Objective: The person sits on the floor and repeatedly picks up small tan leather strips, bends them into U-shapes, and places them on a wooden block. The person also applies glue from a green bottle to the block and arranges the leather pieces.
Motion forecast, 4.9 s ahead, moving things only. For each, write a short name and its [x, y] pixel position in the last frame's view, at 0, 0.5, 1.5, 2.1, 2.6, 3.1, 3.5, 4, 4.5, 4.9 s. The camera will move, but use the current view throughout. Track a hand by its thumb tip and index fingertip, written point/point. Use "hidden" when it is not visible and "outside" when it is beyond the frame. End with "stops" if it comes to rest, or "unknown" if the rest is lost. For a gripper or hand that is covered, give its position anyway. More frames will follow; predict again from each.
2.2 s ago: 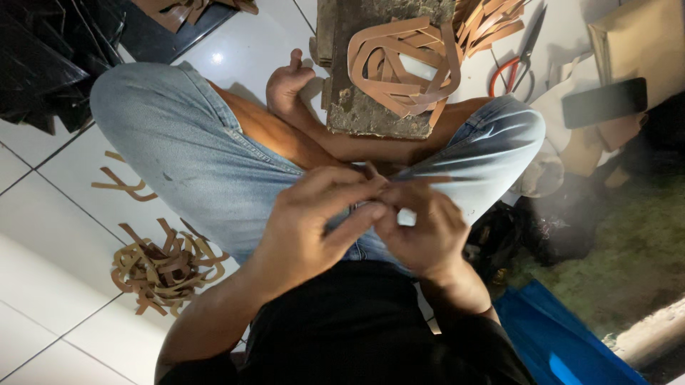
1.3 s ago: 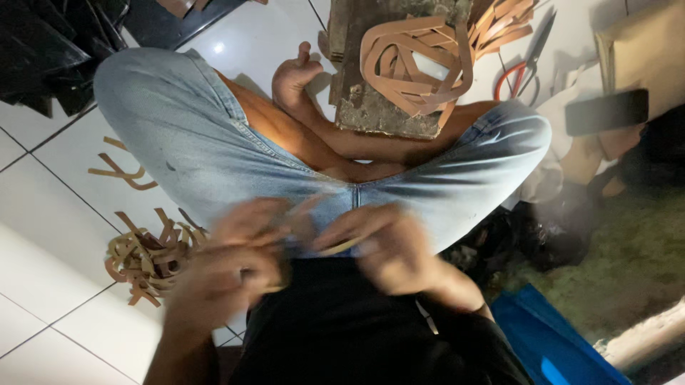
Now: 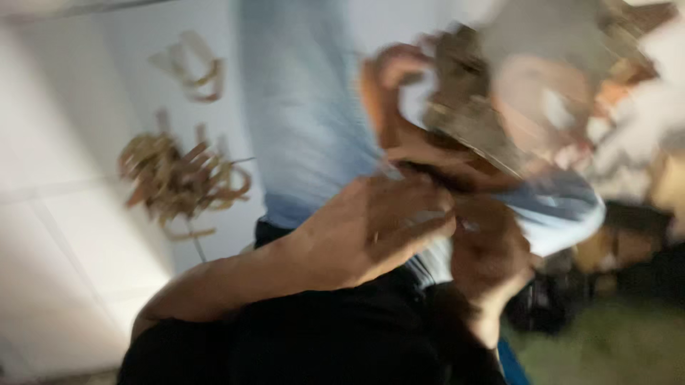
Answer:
tan U-shaped leather strip: [452, 217] [456, 213] [445, 184] [432, 186] [452, 186] [480, 180] [472, 170] [437, 188] [365, 196] [204, 101]
left hand: [418, 232]/[434, 206] [458, 218]/[459, 204] [444, 241]/[453, 223] [392, 224]/[394, 212] [446, 232]/[448, 208] [425, 223]/[433, 214] [426, 229]/[432, 210] [353, 156]/[353, 144] [324, 173]/[330, 180] [168, 125]/[176, 135]
right hand: [466, 215]/[474, 207] [468, 223]/[461, 209] [443, 228]/[457, 224] [405, 230]/[418, 230] [456, 222]/[463, 213] [437, 215]/[451, 217] [436, 215]/[445, 221] [567, 232]/[555, 207] [413, 215]/[401, 205] [533, 155]/[549, 141]

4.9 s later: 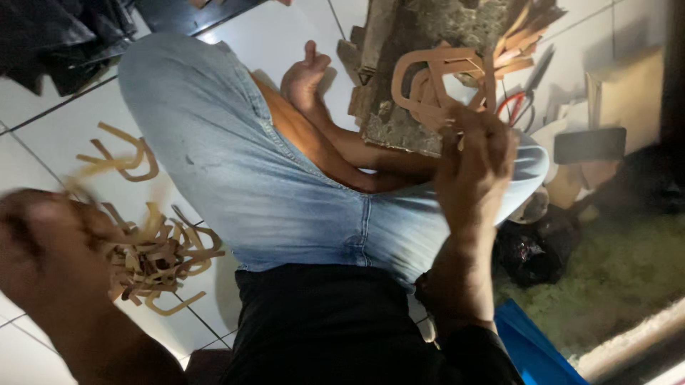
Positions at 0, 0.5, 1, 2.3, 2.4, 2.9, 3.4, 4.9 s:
tan U-shaped leather strip: [98, 176] [116, 148] [134, 151] [134, 151] [134, 151] [134, 151] hidden hidden
tan U-shaped leather strip: [417, 58] [419, 60] [371, 191] [313, 203] [297, 191] [333, 236] [67, 108] hidden
left hand: [65, 213]/[82, 219] [100, 137]/[95, 119] [371, 204]/[371, 181] [210, 186]/[220, 181] [91, 198]/[111, 192] [301, 242]/[301, 235] [88, 133]/[88, 126] [421, 268]/[440, 266]
right hand: [440, 131]/[449, 115] [448, 117]/[456, 121] [390, 194]/[391, 176] [409, 212]/[424, 203] [445, 201]/[460, 196] [348, 226]/[354, 213] [479, 116]/[505, 108] [466, 176]/[442, 156]

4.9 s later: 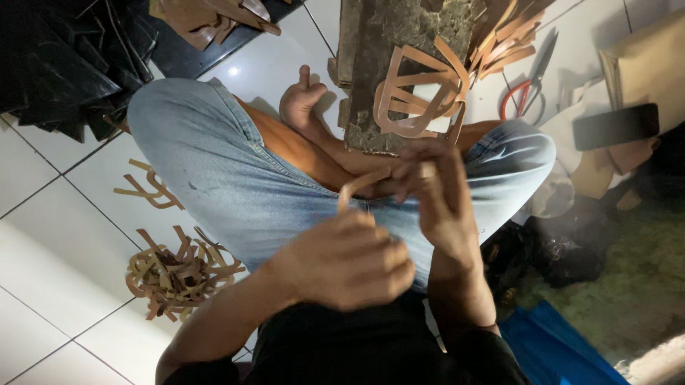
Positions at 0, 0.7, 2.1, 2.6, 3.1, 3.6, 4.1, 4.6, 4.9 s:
tan U-shaped leather strip: [359, 184] [379, 189] [289, 211] [288, 220] [63, 220] [112, 145] [172, 164] stops
tan U-shaped leather strip: hidden hidden hidden hidden hidden hidden [425, 142] [466, 186] [410, 157]
left hand: [396, 269]/[409, 265] [365, 207]/[365, 190] [140, 235]/[137, 240] [289, 291]/[282, 284] [91, 197]/[88, 198] [116, 162]/[106, 154] [386, 176]/[393, 144] [415, 177]/[426, 145] [401, 171]/[410, 150]
right hand: [428, 172]/[408, 155] [398, 193]/[392, 186] [494, 201]/[479, 186] [349, 262]/[347, 254] [402, 194]/[400, 185] [460, 128]/[474, 104] [454, 132]/[457, 117] [483, 197]/[505, 201] [394, 224]/[409, 211]

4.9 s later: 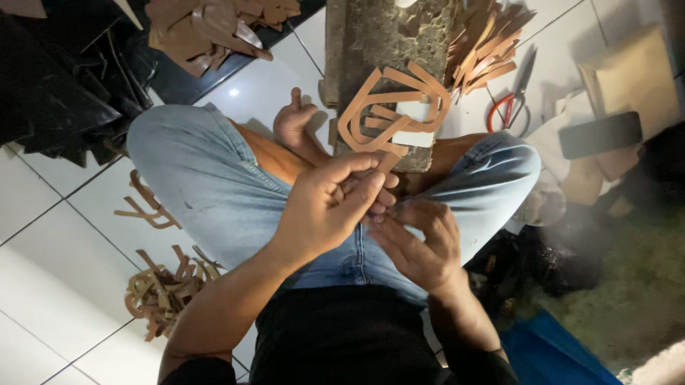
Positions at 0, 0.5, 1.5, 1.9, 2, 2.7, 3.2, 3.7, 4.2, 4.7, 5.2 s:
tan U-shaped leather strip: [385, 166] [386, 199] [361, 185] [393, 198] [393, 199] [384, 198] [375, 198] [374, 193] [377, 204] [387, 147] [377, 189]
left hand: [375, 180]/[384, 159] [383, 214]/[386, 192] [389, 237]/[384, 209] [369, 237]/[369, 220] [367, 235]/[367, 220] [366, 229]/[367, 215] [365, 225]/[353, 211] [348, 224]/[355, 194] [333, 188]/[347, 180] [299, 160]/[317, 151] [297, 202]/[306, 193]
right hand: [377, 231]/[388, 219] [412, 201]/[402, 195] [404, 219]/[414, 212] [381, 226]/[392, 221] [381, 225]/[389, 220] [378, 216]/[395, 209] [369, 214]/[383, 208] [372, 213]/[381, 211] [419, 198]/[429, 155] [389, 193]/[392, 164] [396, 199]/[407, 187]

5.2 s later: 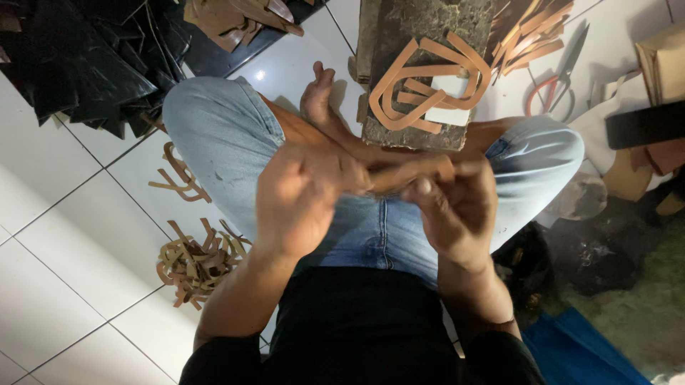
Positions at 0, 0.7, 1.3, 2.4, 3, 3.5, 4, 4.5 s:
tan U-shaped leather strip: [412, 171] [436, 253] [361, 190] [128, 184] [157, 154] hidden hidden hidden
tan U-shaped leather strip: [379, 113] [379, 113] [379, 113] [379, 113] [379, 113] [394, 134] [433, 159] [432, 189]
left hand: [327, 181]/[337, 171] [357, 262]/[359, 256] [300, 202]/[297, 196] [109, 203]/[105, 195] [270, 136]/[265, 115] [409, 68]/[400, 59] [426, 158]/[433, 150] [429, 190]/[433, 179]
right hand: [426, 188]/[439, 176] [454, 209]/[471, 186] [427, 190]/[434, 173] [373, 186]/[372, 177] [439, 124]/[454, 99] [479, 171]/[484, 162] [469, 185]/[469, 175] [439, 200]/[442, 193]

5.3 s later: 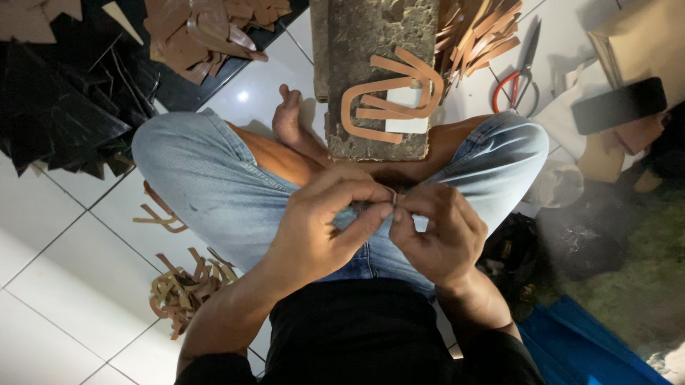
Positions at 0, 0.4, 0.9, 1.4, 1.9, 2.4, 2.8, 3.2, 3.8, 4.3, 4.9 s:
tan U-shaped leather strip: [394, 199] [386, 193] [378, 194] [304, 209] [89, 237] [111, 215] [130, 196] hidden hidden hidden hidden
tan U-shaped leather strip: [347, 108] [347, 108] [347, 108] [347, 108] [347, 108] [347, 108] [347, 108] [353, 104] [404, 179] [411, 188] [369, 216]
left hand: [388, 212]/[385, 197] [373, 220]/[372, 208] [297, 226]/[286, 212] [261, 268]/[254, 267] [93, 242]/[94, 234] [147, 172]/[138, 153] [379, 113]/[387, 87] [397, 87]/[390, 78] [410, 187]/[411, 168] [399, 197]/[403, 184] [343, 171]/[350, 160]
right hand: [396, 203]/[410, 192] [380, 206]/[384, 211] [500, 170]/[476, 164] [411, 190]/[397, 181] [379, 181]/[373, 173] [419, 135]/[417, 120] [428, 155]/[431, 144] [451, 176]/[453, 168] [435, 179]/[430, 167] [432, 190]/[423, 182] [432, 189]/[410, 176]

